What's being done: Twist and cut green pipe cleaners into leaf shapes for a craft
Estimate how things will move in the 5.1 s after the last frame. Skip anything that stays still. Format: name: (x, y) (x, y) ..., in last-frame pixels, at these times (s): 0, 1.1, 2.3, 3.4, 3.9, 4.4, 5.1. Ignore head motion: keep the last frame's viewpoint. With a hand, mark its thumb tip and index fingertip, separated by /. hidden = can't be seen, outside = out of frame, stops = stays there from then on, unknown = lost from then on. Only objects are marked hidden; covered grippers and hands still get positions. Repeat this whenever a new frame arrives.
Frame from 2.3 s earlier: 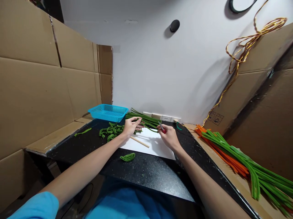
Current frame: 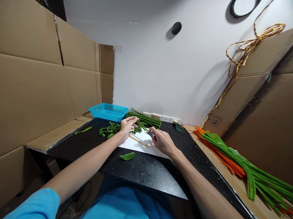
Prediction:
red-handled pliers: (152, 134) (157, 130) (161, 130) (162, 131) (162, 129) (159, 132) (157, 134)
green pipe cleaner: (143, 128) (146, 125) (148, 125) (152, 130) (144, 137) (144, 140) (148, 141)
left hand: (138, 118)/(137, 118) (138, 119)/(137, 119) (138, 121)/(137, 121) (149, 133)/(149, 133) (154, 132)/(153, 134) (155, 131)/(151, 132) (151, 131)/(154, 129)
right hand: (154, 137)/(149, 133) (157, 131)/(155, 129) (157, 130)/(158, 132) (157, 131)/(156, 133) (154, 128)/(154, 131) (152, 128)/(154, 133) (152, 131)/(154, 135)

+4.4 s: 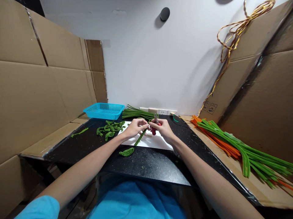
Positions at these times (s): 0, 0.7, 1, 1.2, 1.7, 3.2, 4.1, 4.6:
green pipe cleaner: (142, 134) (146, 135) (148, 137) (147, 134) (139, 119) (150, 130) (150, 129) (142, 119)
left hand: (151, 124)/(149, 126) (149, 125)/(151, 123) (147, 126)/(150, 124) (146, 122)/(146, 122) (139, 110)/(137, 112) (153, 120)/(154, 117) (153, 122)/(157, 119) (145, 117)/(147, 120)
right hand: (148, 122)/(151, 126) (149, 124)/(151, 129) (148, 126)/(151, 131) (149, 124)/(150, 129) (153, 122)/(155, 127) (149, 123)/(153, 133) (156, 122)/(154, 123) (151, 126)/(153, 132)

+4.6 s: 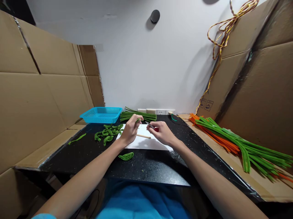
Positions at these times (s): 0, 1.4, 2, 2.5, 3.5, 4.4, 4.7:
red-handled pliers: (154, 128) (151, 128) (150, 129) (149, 136) (152, 132) stops
left hand: (142, 119)/(144, 121) (142, 123)/(143, 127) stops
right hand: (149, 128)/(151, 133) (146, 128)/(150, 135) (144, 128)/(150, 137) (142, 130)/(149, 140) (144, 129)/(151, 139) (143, 135)/(153, 138) (144, 134)/(152, 137)

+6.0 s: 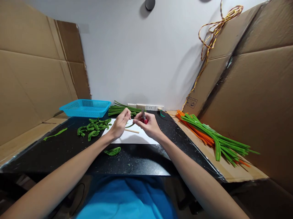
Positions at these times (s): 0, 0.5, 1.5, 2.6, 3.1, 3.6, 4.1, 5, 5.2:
red-handled pliers: (145, 118) (148, 117) (143, 119) (144, 119) (146, 117) (149, 116) (154, 117) stops
green pipe cleaner: (130, 125) (132, 127) (127, 135) (135, 123) (135, 124) (136, 126) (143, 123) stops
left hand: (131, 112)/(130, 118) (134, 116)/(133, 122) (138, 119)/(136, 123) (137, 120)/(136, 124) (136, 121)/(135, 124) (132, 116)/(128, 124) (129, 114)/(121, 121) (134, 124)/(134, 126) (137, 131)/(136, 128)
right hand: (132, 120)/(136, 121) (136, 116)/(140, 119) (139, 118)/(137, 119) (139, 117)/(140, 121) (141, 117)/(142, 121) (143, 116)/(145, 120) (149, 116)/(151, 119) stops

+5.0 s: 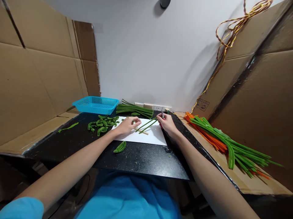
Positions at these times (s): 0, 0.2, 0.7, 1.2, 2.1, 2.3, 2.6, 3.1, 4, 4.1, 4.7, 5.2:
red-handled pliers: (163, 117) (163, 117) (163, 117) (162, 119) (163, 122) (163, 123) (162, 123) (165, 120) (174, 119) (173, 118) (160, 115) (153, 123)
green pipe cleaner: (149, 125) (149, 123) (151, 122) (150, 121) (147, 120) (147, 120) (146, 120) (147, 120) (147, 121) (146, 120) (145, 116) (145, 117)
left hand: (142, 123)/(141, 125) (144, 130)/(143, 127) (143, 129)/(142, 129) (142, 128)/(141, 129) (141, 126)/(140, 128) (141, 126)/(140, 128) (140, 126)/(139, 128) (142, 126)/(139, 129) (140, 122)/(140, 126) (140, 121)/(141, 124) (144, 117)/(138, 123) (144, 120)/(141, 123)
right hand: (156, 116)/(157, 119) (156, 115)/(158, 118) (156, 113)/(158, 117) (158, 111)/(157, 116) (155, 117)/(161, 121) (154, 118)/(161, 122) (153, 119)/(161, 123) (159, 115)/(164, 121) (190, 109)/(179, 113) (189, 109)/(178, 113) (166, 107)/(159, 116) (154, 115)/(158, 125)

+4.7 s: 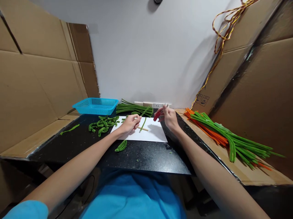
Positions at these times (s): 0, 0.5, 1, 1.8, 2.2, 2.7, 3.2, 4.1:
red-handled pliers: (159, 113) (153, 121) (154, 124) (152, 125) (152, 128) (153, 127) (150, 126) (152, 127)
green pipe cleaner: (145, 114) (145, 115) (144, 118) (145, 118) (146, 118) (145, 118) (145, 119) (145, 121)
left hand: (143, 116)/(138, 122) (144, 119)/(140, 122) (142, 120)/(139, 123) (142, 121)/(140, 123) (142, 121)/(141, 124) stops
right hand: (164, 105)/(158, 114) (153, 113)/(158, 123) (155, 113)/(158, 120) (151, 115)/(154, 121) (152, 114)/(154, 121) (152, 113)/(155, 121) (150, 114)/(154, 122) (153, 112)/(156, 121)

